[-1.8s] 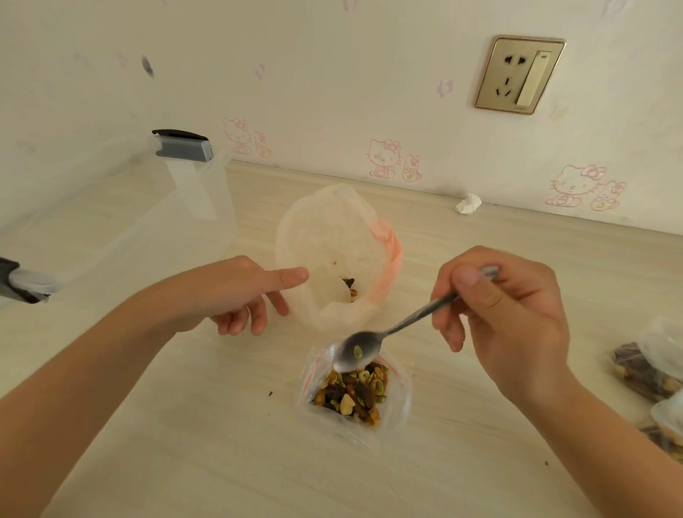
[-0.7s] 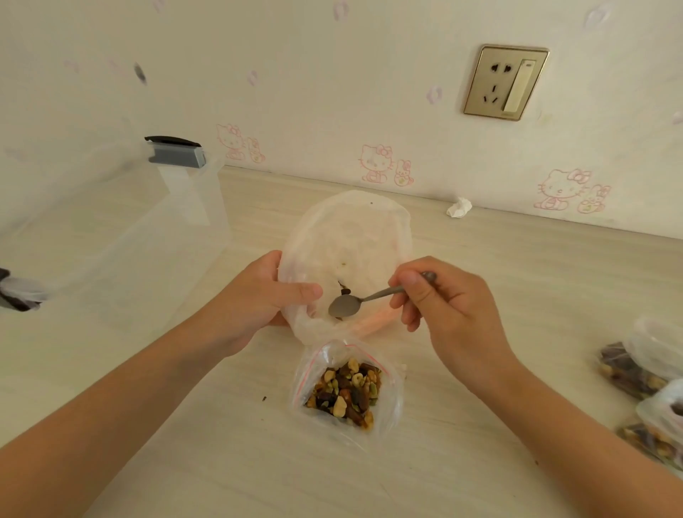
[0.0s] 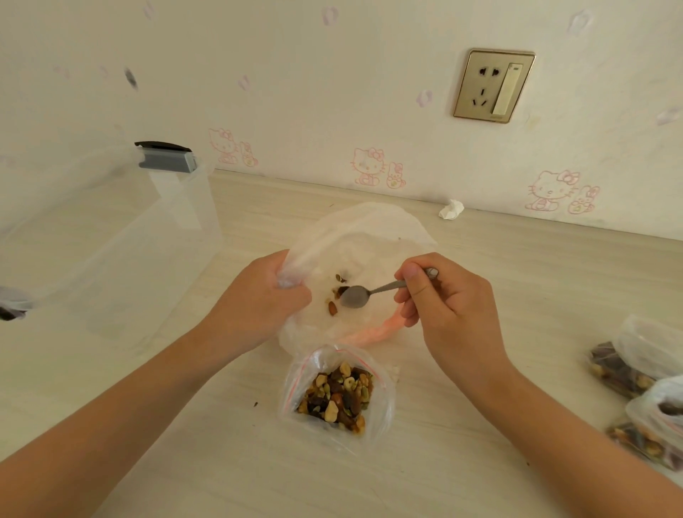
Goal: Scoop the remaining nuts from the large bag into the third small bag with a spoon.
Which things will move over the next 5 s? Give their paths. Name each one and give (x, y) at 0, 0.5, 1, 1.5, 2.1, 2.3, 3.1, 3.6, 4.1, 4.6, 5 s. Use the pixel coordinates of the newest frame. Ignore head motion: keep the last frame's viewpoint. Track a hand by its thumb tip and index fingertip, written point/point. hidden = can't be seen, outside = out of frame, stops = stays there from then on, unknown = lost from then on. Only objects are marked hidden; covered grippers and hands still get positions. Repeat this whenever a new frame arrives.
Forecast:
small metal spoon: (386, 287) (388, 269) (385, 288) (388, 289) (388, 289) (391, 290) (394, 286) (395, 284) (393, 284) (382, 344) (410, 279)
large translucent bag with orange print: (353, 274) (353, 276) (340, 275) (342, 263) (343, 262) (347, 265) (335, 257) (332, 259) (341, 271) (342, 273) (348, 272)
left hand: (312, 292)/(319, 285) (303, 290)/(306, 285) (308, 275)/(313, 265) (313, 272)/(322, 263) (316, 262)/(321, 258) (321, 266)/(319, 251) (308, 288)/(323, 286) (302, 286)/(310, 286) (310, 293)/(318, 295) (311, 289)/(319, 289) (319, 290)/(327, 290)
right hand: (412, 266)/(396, 278) (413, 265)/(396, 262) (417, 266)/(396, 277) (416, 265)/(395, 276) (415, 264)/(397, 279) (419, 269)/(399, 280) (427, 268)/(411, 278) (430, 264)/(413, 275) (434, 261)/(418, 272) (405, 292)/(395, 325) (451, 246)/(431, 265)

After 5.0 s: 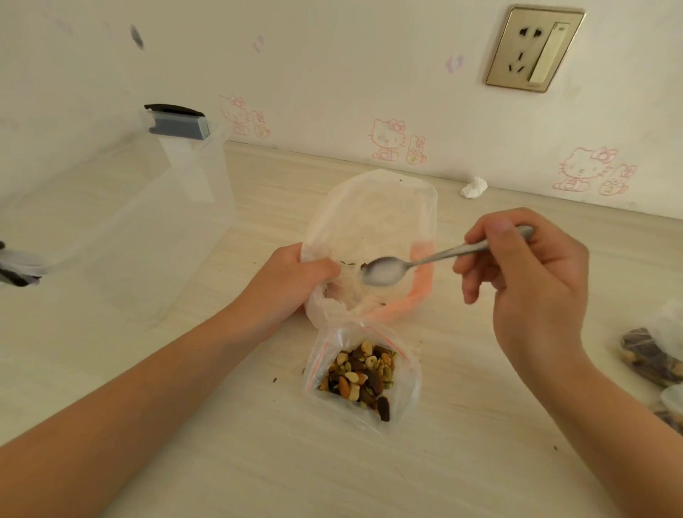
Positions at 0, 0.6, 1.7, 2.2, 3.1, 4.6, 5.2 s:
small metal spoon: (443, 255) (403, 271) (414, 253) (411, 251) (415, 260) (439, 263) (427, 266)
large translucent bag with orange print: (370, 248) (365, 229) (358, 243) (360, 246) (367, 241) stops
left hand: (338, 266)/(347, 267) (332, 236)/(331, 243) (321, 239)/(331, 240) (329, 247)/(333, 225) (342, 239)/(344, 215) (339, 256)/(340, 257) (344, 260)/(347, 245)
right hand: (490, 221)/(469, 241) (432, 248)/(415, 264) (446, 237)/(425, 239) (438, 245)/(416, 244) (450, 238)/(428, 248) (469, 225)/(451, 250) (457, 232)/(439, 255)

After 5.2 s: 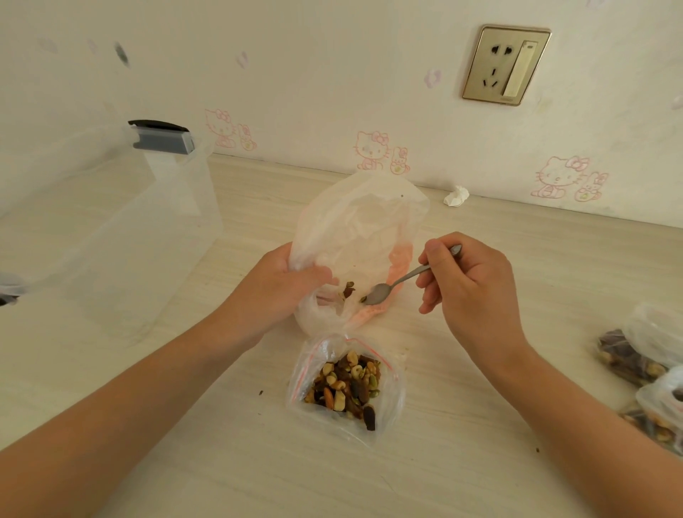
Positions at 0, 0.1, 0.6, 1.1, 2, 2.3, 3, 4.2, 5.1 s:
small metal spoon: (410, 274) (407, 276) (403, 277) (401, 281) (401, 281) (396, 282) (402, 283) (385, 280) (396, 267)
large translucent bag with orange print: (355, 251) (356, 251) (347, 252) (332, 254) (338, 250) (329, 250) (334, 255) (334, 255) (371, 249)
left hand: (329, 270)/(333, 255) (334, 280)/(334, 257) (329, 275)/(333, 278) (317, 265)/(337, 273) (321, 284)/(329, 278) (293, 283)/(307, 266) (294, 252)/(267, 300) (305, 273)/(288, 331) (300, 277)/(316, 262)
right hand: (437, 241)/(421, 263) (433, 244)/(417, 265) (429, 246)/(413, 268) (426, 252)/(411, 272) (428, 256)/(412, 272) (431, 255)/(416, 271) (441, 246)/(429, 263) (417, 254)/(396, 270) (421, 251)/(403, 260)

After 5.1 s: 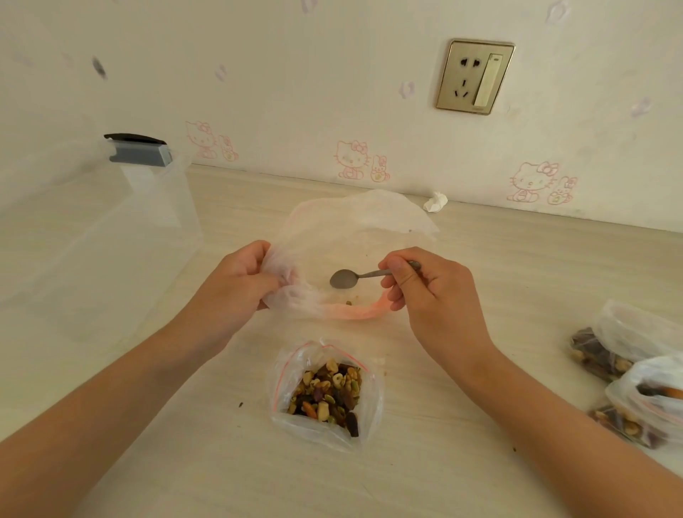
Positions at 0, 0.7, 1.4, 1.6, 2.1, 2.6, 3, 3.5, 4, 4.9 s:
small metal spoon: (374, 273) (357, 283) (380, 280) (380, 292) (379, 291) (378, 290) (384, 283) (388, 273) (374, 285) (386, 271)
large translucent bag with orange print: (349, 256) (353, 266) (337, 267) (337, 267) (341, 272) (337, 265) (334, 260) (341, 264) (340, 265) (321, 251)
left hand: (280, 286)/(296, 271) (289, 285)/(301, 274) (285, 298)/(282, 286) (282, 292)/(285, 279) (303, 301)/(297, 309) (296, 285)/(301, 286) (290, 294)/(298, 290) (302, 290)/(307, 277) (307, 289)/(310, 285) (283, 258)/(289, 262)
right hand: (397, 258)/(380, 267) (376, 271)/(359, 275) (408, 253)/(390, 268) (408, 251)/(394, 275) (405, 253)/(391, 278) (404, 257)/(389, 279) (418, 256)/(404, 273) (426, 248)/(410, 262) (404, 257)/(387, 275) (425, 252)/(410, 264)

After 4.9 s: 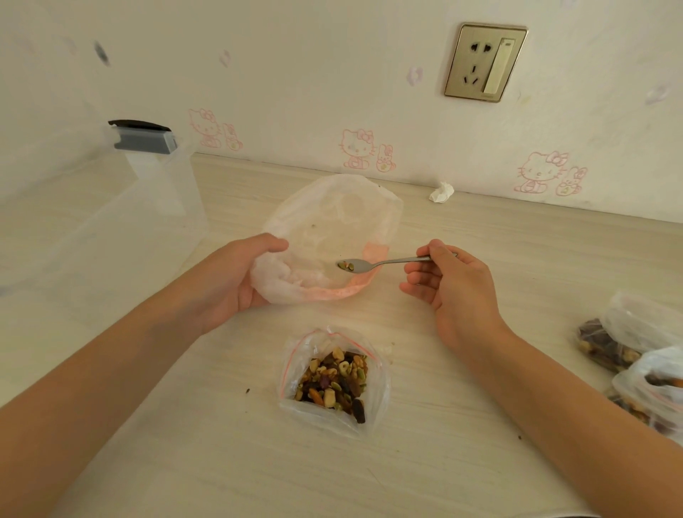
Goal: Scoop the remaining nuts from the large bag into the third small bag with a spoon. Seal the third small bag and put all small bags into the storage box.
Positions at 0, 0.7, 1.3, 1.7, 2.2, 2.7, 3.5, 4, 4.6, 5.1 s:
small metal spoon: (393, 261) (405, 311) (410, 323) (346, 266) (339, 278) (339, 278) (339, 278) (339, 278) hidden hidden
small zip bag of nuts with red seal: (334, 380) (337, 369) (336, 363) (330, 358) (333, 358) (334, 348) (321, 353) (315, 353) (319, 360) (321, 376)
left hand: (289, 247)/(295, 251) (296, 370)/(277, 414) (290, 365)/(277, 401) (282, 357)/(268, 394) (286, 348)/(263, 375) (267, 327)/(301, 333) (256, 317)/(257, 345) (256, 331)/(283, 322) (238, 303)/(212, 308) (223, 332)/(267, 381)
right hand: (432, 242)/(417, 254) (466, 276)/(448, 292) (463, 300)/(434, 311) (380, 266)/(375, 265) (406, 302)/(398, 330) (357, 358)/(355, 370) (372, 349)/(371, 355) (345, 345)/(375, 348) (375, 322)/(372, 338) (420, 313)/(398, 323)

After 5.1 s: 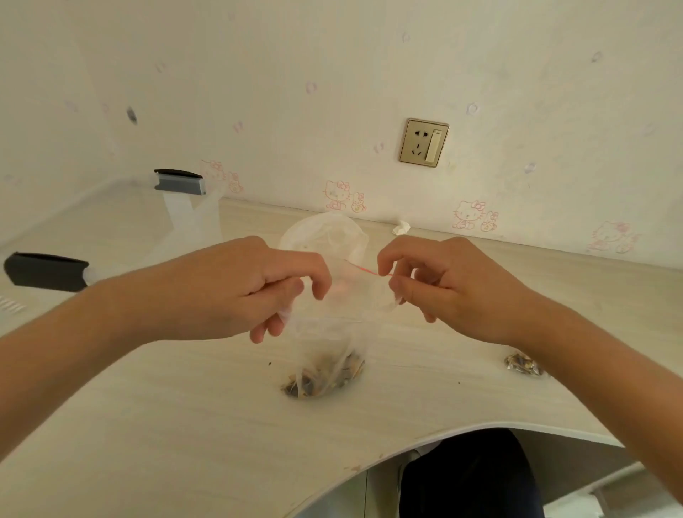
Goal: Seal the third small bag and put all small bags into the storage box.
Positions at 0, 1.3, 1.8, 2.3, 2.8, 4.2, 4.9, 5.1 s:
small zip bag of nuts with red seal: (333, 332) (339, 329) (343, 325) (338, 328) (336, 330) (349, 331) stops
left hand: (302, 279)/(323, 303) (311, 266)/(304, 294) (284, 256)/(290, 284) (283, 273)/(295, 286) (278, 278)/(278, 283) (288, 282)/(291, 290) (306, 279)/(304, 280) (309, 282)/(311, 277)
right hand: (392, 278)/(383, 279) (401, 297)/(397, 293) (418, 284)/(407, 279) (392, 298)/(384, 280) (414, 288)/(405, 284) (421, 287)/(414, 291) (423, 287)/(421, 285) (418, 284)/(415, 280)

